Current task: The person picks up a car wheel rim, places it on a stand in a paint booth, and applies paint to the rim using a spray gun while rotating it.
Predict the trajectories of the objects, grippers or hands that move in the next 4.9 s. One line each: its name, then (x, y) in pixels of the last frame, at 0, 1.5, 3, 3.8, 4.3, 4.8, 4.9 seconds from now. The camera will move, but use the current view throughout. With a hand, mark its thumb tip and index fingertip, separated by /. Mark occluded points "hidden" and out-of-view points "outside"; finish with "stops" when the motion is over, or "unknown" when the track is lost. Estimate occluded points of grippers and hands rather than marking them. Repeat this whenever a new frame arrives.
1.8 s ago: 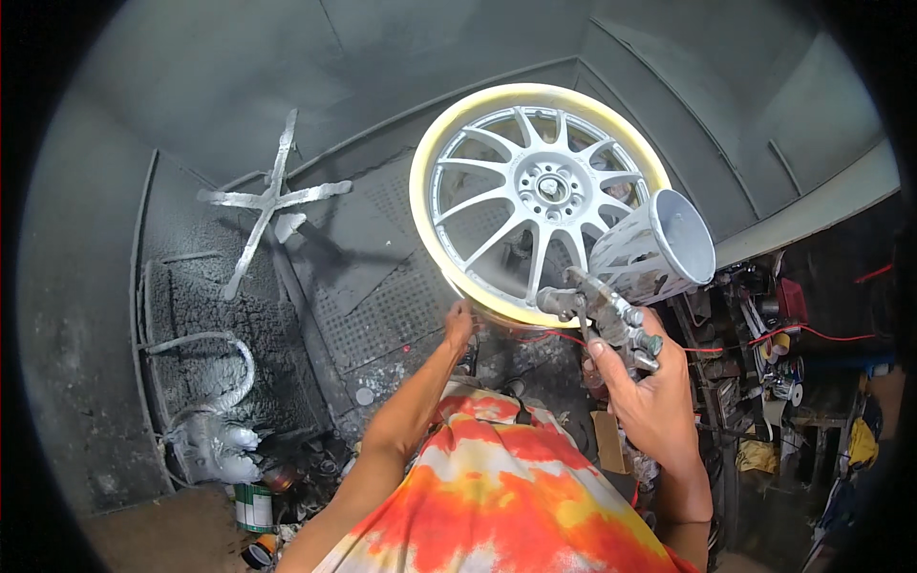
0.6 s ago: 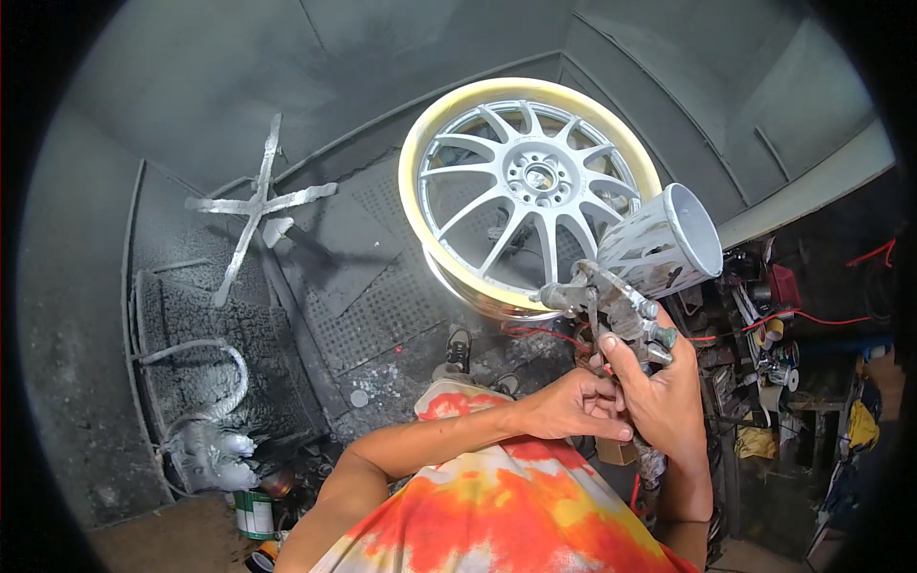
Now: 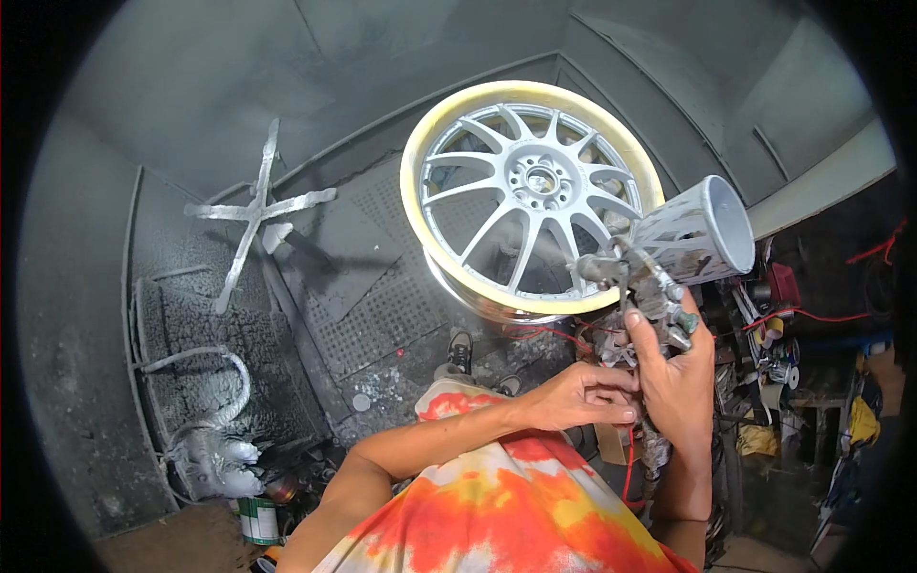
silver wheel rim with masked edge: (537, 188) (545, 219) (545, 222) (541, 222) stops
paint spray gun with cup: (652, 272) (586, 112) (572, 100) (554, 102) (551, 99) (541, 110) (530, 114)
red air hose: (629, 458) (597, 283) (597, 283) (576, 292) (567, 288) (567, 291) (577, 289)
left hand: (626, 414)/(639, 402) (426, 236)/(436, 243) (424, 239)/(434, 248) (425, 258)/(435, 269) (442, 275)/(453, 287) (430, 262)/(440, 273) (421, 248)/(432, 257)
right hand: (633, 316)/(637, 303) (566, 138)/(570, 134) (559, 114)/(563, 119) (538, 112)/(554, 119) (533, 115)/(545, 118) (527, 124)/(537, 129) (515, 130)/(524, 136)

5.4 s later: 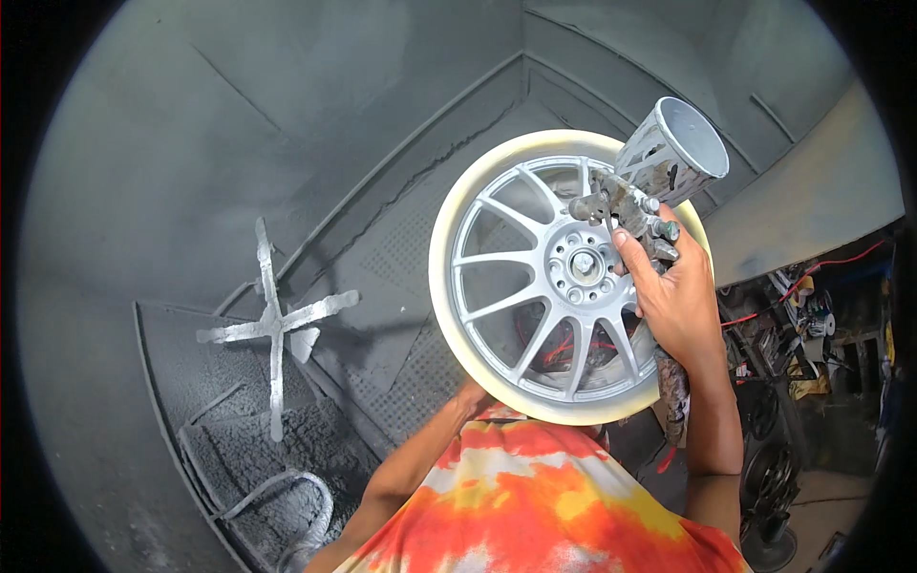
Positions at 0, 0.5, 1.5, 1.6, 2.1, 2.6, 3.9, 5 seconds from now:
silver wheel rim with masked edge: (579, 269) (580, 263) (569, 272) (581, 275) (637, 315) (646, 349) (624, 315) (647, 331)
paint spray gun with cup: (635, 205) (614, 237) (657, 128) (684, 133) (794, 258) (779, 386) (800, 318) (816, 303)
red air hose: (666, 461) (685, 464) (688, 414) (698, 425) (739, 487) (753, 514) (743, 502) (759, 487)
left hand: (497, 357)/(510, 363) (478, 352)/(490, 358) (477, 333)/(493, 330) (479, 337)/(495, 334) (499, 354)/(514, 349) (533, 371)/(549, 358) (544, 372)/(559, 368) (456, 347)/(481, 344)
right hand: (620, 238)/(625, 229) (607, 277)/(606, 268) (649, 159)/(655, 158) (676, 155)/(685, 151) (785, 286)/(784, 284) (773, 421)/(774, 402) (794, 357)/(791, 331) (808, 335)/(805, 312)

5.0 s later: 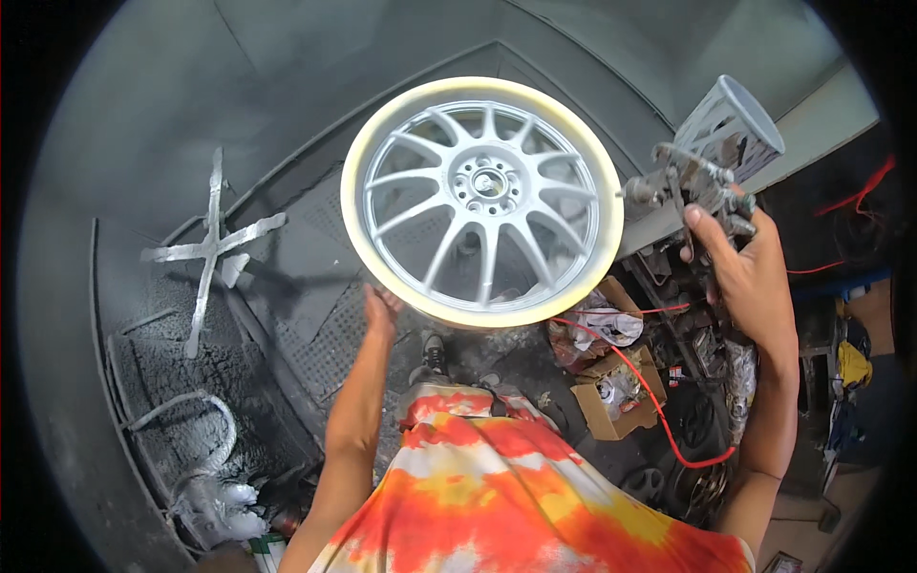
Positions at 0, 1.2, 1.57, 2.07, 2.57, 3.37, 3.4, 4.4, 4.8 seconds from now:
silver wheel rim with masked edge: (487, 192) (491, 183) (476, 171) (462, 140) (482, 167) (531, 206) (531, 206) (473, 199) (472, 190)
paint spray gun with cup: (699, 179) (662, 239) (676, 157) (640, 115) (695, 272) (729, 283) (729, 282) (692, 309) (617, 338)
red air hose: (662, 415) (694, 406) (666, 389) (615, 331) (603, 382) (676, 406) (676, 408) (653, 423) (716, 318)
left hand: (363, 279)/(388, 280) (393, 298)/(407, 299) (394, 297)/(404, 296) (397, 283)/(408, 283) (383, 254)/(389, 253) (450, 345)/(461, 348) (452, 351)/(463, 354) (456, 314)/(475, 314) (455, 308)/(478, 309)
right hand: (693, 209)/(692, 197) (657, 275)/(654, 258) (670, 184)/(674, 171) (633, 132)/(635, 148) (684, 298)/(684, 284) (716, 312)/(708, 302) (720, 310)/(712, 302) (684, 342)/(676, 324) (603, 380)/(608, 339)

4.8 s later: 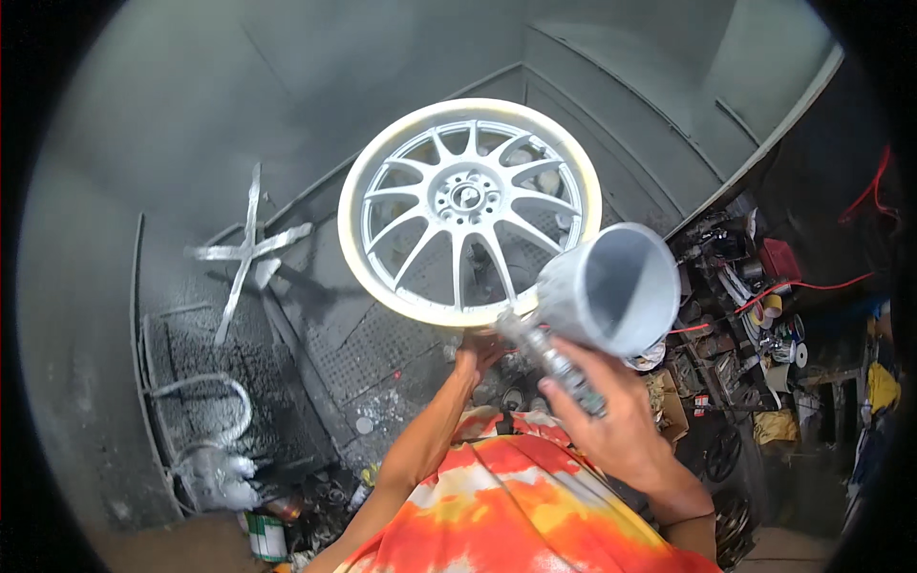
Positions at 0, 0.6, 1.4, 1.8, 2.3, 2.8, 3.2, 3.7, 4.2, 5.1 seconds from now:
paint spray gun with cup: (570, 344) (517, 316) (565, 239) (552, 250) (563, 289) (574, 280) (584, 227) (516, 272) (558, 236) (564, 240)
red air hose: (688, 329) (631, 299) (530, 381) (535, 378) (553, 381) (560, 373) (551, 369) (541, 425) (532, 384) (525, 386)
left hand: (469, 321)/(493, 323) (482, 328)/(499, 333) (418, 302)/(422, 299) (432, 316)/(441, 312) (474, 329)/(486, 332) (474, 343)/(483, 348) (417, 298)/(426, 300) (444, 317)/(456, 320) (441, 329)/(450, 329) (506, 336)/(516, 338)
right hand: (552, 387)/(558, 344) (502, 370)/(510, 332) (551, 285)/(556, 274) (541, 294)/(544, 282) (555, 328)/(559, 319) (558, 321)/(563, 308) (572, 271)/(577, 259) (508, 322)/(518, 297) (546, 285)/(552, 263) (551, 285)/(557, 268)

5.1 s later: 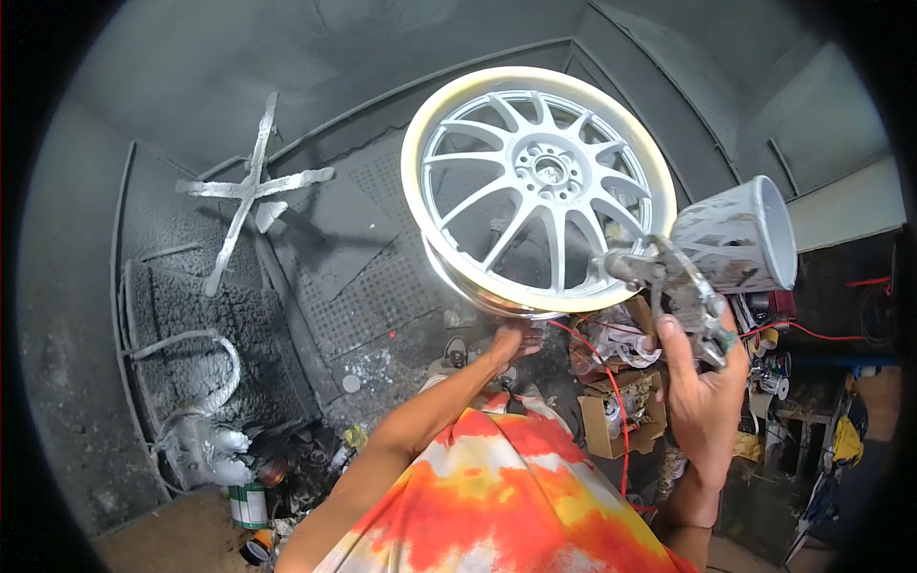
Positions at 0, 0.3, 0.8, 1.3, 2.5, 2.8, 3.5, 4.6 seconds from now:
paint spray gun with cup: (685, 279) (651, 318) (687, 297) (687, 293) (768, 241) (761, 244) (769, 249) (755, 253)
red air hose: (623, 415) (635, 431) (634, 420) (640, 425) (627, 421) (635, 418) (634, 417) (646, 425)
left hand: (528, 320)/(536, 322) (515, 335)/(519, 332) (463, 300)/(472, 300) (486, 300)/(502, 302) (452, 283)/(477, 292) (416, 252)/(437, 259) (444, 274)/(466, 280) (428, 263)/(442, 267)
right hand: (666, 322)/(670, 304) (638, 370)/(640, 349) (668, 342)/(673, 318) (662, 342)/(664, 322) (751, 256)/(750, 253) (743, 257)/(740, 251) (755, 261)/(753, 260) (744, 270)/(740, 261)

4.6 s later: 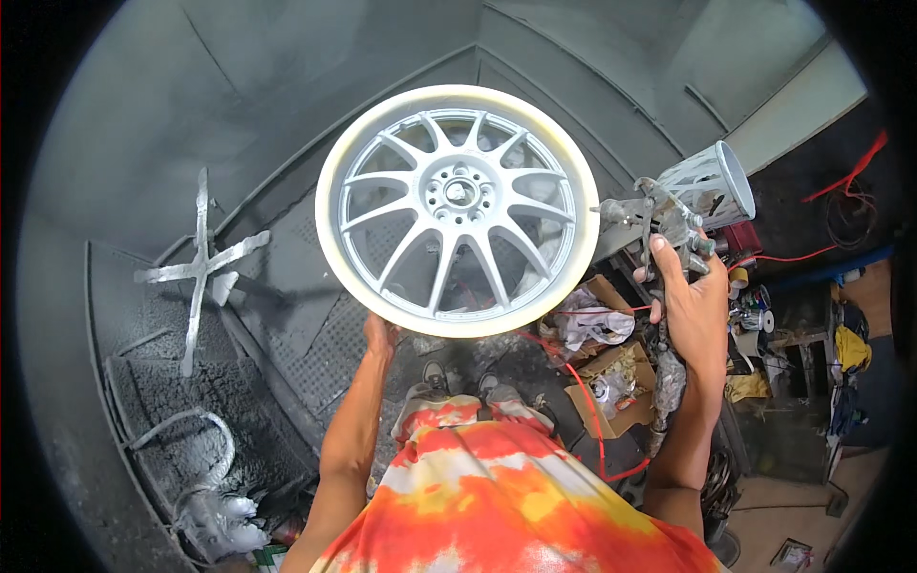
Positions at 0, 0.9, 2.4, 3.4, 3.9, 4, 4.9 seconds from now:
paint spray gun with cup: (671, 215) (674, 217) (243, 390) (192, 525) (194, 523) (193, 522) (196, 515)
red air hose: (595, 413) (602, 419) (496, 556) (357, 564) (354, 561) (356, 559) (381, 507)
left hand: (377, 301)/(392, 301) (372, 302)/(384, 303) (419, 486)/(425, 477) (251, 554)/(261, 560) (251, 562)/(260, 568) (252, 563)/(260, 568) (240, 549)/(246, 554)
right hand: (659, 236)/(657, 227) (661, 237)/(656, 230) (244, 426)/(255, 399) (517, 405)/(522, 398) (470, 422)/(473, 418) (480, 422)/(485, 419) (483, 479)/(475, 479)

